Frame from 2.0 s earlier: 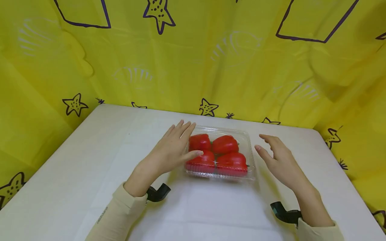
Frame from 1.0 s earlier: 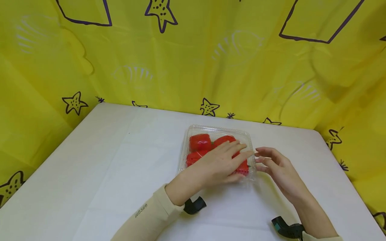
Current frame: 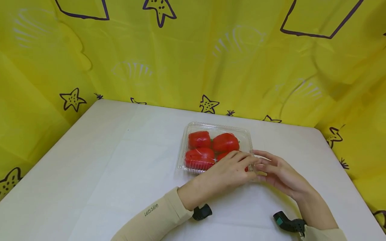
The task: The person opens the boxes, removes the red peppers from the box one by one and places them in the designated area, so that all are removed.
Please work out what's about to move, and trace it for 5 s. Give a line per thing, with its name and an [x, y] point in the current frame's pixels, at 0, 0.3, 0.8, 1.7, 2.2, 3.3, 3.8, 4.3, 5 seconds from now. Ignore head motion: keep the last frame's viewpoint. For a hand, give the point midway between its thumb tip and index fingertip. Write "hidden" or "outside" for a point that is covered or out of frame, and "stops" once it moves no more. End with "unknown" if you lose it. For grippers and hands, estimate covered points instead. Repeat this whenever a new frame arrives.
left hand: [258, 179] [257, 176] [255, 174] [256, 171] [259, 169] [237, 161] [211, 156] [203, 154] [197, 148]

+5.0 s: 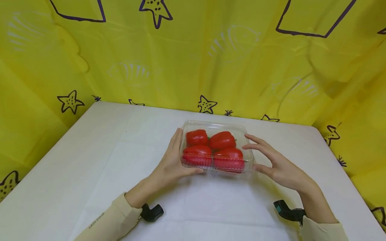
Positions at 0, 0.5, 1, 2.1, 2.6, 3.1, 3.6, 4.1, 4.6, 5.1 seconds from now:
clear plastic clamshell box: [215, 150] [215, 150] [215, 150] [218, 150] [217, 153] [216, 153] [217, 159] [219, 164] [220, 162] [220, 159]
left hand: [195, 148] [194, 147] [190, 147] [189, 150] [191, 156] [191, 159] unknown
right hand: [250, 160] [250, 157] [250, 156] [256, 146] [261, 128] [260, 127] [258, 130] [256, 135] stops

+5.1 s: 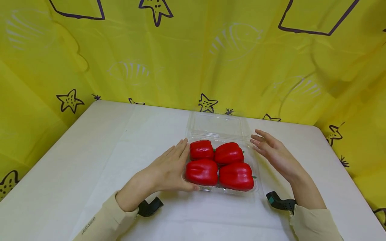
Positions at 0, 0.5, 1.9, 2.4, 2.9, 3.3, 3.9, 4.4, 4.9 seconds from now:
red bell pepper: [236, 176] [236, 176] [238, 175] [238, 175] [238, 176] [239, 174] [247, 165] [255, 155] [268, 148]
right hand: [258, 135] [257, 136] [239, 169] [234, 176] [233, 179] [235, 176] [244, 164] [252, 153] [268, 145]

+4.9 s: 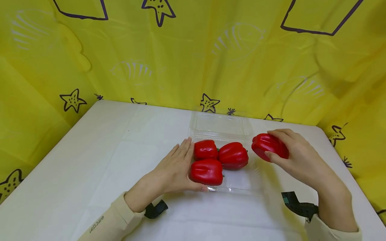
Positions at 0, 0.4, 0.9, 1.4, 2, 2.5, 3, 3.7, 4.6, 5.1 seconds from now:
red bell pepper: [270, 148] [276, 146] [276, 149] [274, 150] [277, 150] stops
right hand: [271, 145] [276, 145] [275, 148] [271, 149] [272, 149] [275, 148] [273, 148] [252, 147] [230, 159] [229, 159]

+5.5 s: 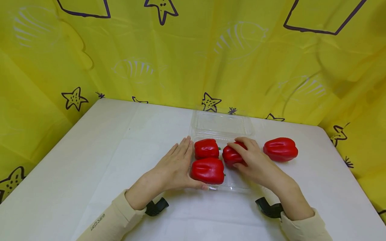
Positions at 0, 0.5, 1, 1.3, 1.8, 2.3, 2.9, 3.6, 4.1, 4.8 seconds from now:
red bell pepper: [237, 154] [242, 151] [253, 145] [263, 142] [279, 138] [294, 136] [310, 138] [313, 145] [312, 151] [311, 152]
right hand: [234, 156] [239, 153] [251, 146] [262, 142] [280, 138] [297, 135] [314, 137] [315, 144] [311, 150] [308, 151]

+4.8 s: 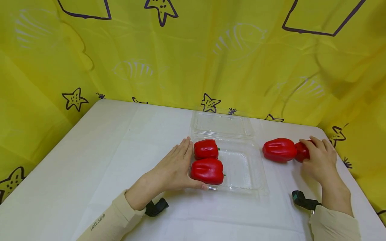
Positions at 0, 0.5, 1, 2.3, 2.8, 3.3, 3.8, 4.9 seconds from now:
right hand: [307, 152] [309, 142] [295, 133] [237, 150] [220, 162] [211, 171] [209, 173] [212, 172]

